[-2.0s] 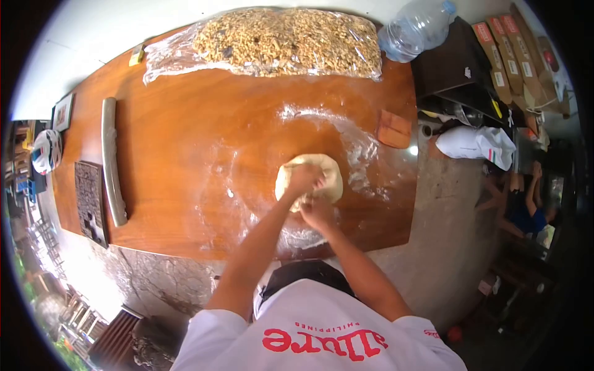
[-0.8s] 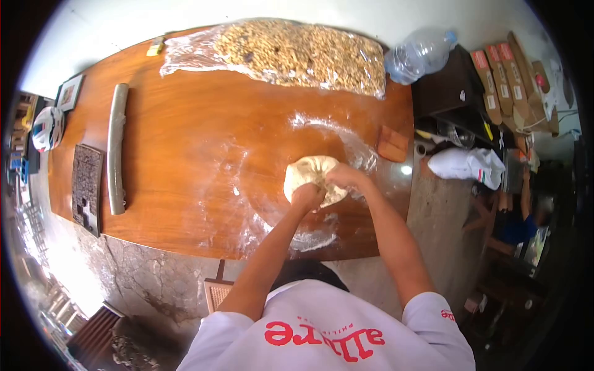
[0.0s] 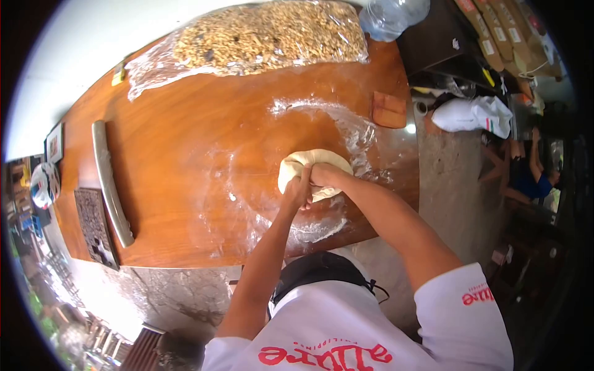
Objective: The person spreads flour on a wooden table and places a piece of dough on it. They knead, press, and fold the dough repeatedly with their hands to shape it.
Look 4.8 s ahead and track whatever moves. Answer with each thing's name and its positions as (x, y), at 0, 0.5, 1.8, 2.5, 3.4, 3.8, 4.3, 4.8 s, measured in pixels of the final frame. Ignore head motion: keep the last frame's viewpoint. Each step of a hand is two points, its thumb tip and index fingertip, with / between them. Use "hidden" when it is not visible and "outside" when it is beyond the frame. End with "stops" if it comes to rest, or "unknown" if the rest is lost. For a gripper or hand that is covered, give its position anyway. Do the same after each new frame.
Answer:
pale lump of dough: (315, 174) (316, 162) stops
left hand: (309, 165)/(310, 195) (306, 145)/(311, 172) (325, 136)/(309, 151) (307, 148)/(305, 177) (310, 151)/(310, 183) (312, 149)/(311, 180) (312, 151)/(311, 179) (310, 154)/(311, 178)
right hand: (306, 182)/(310, 187) (311, 155)/(314, 163) (317, 169)/(319, 175) (316, 175)/(318, 179) (307, 170)/(309, 181) (317, 174)/(317, 182) (351, 137)/(363, 118) (307, 154)/(301, 142)

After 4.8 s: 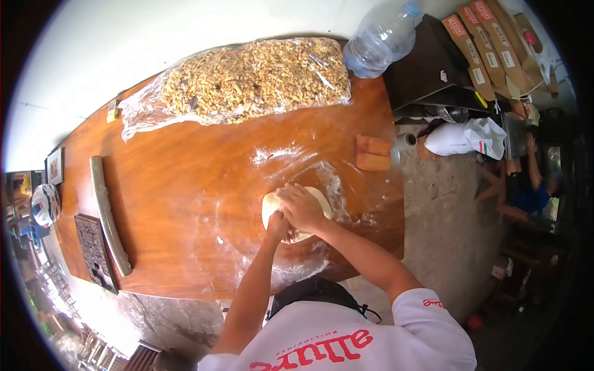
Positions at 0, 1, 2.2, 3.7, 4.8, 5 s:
pale lump of dough: (296, 213) (289, 221) (271, 286) (339, 205) (276, 206) (291, 237)
left hand: (289, 204)/(292, 227) (245, 257)/(255, 252) (243, 252)/(272, 253) (262, 271)/(261, 263) (239, 294)/(238, 288) (235, 300)/(237, 294)
right hand: (285, 207)/(279, 195) (305, 205)/(310, 195) (274, 307)/(282, 257) (333, 202)/(342, 183) (270, 212)/(259, 193) (294, 247)/(283, 231)

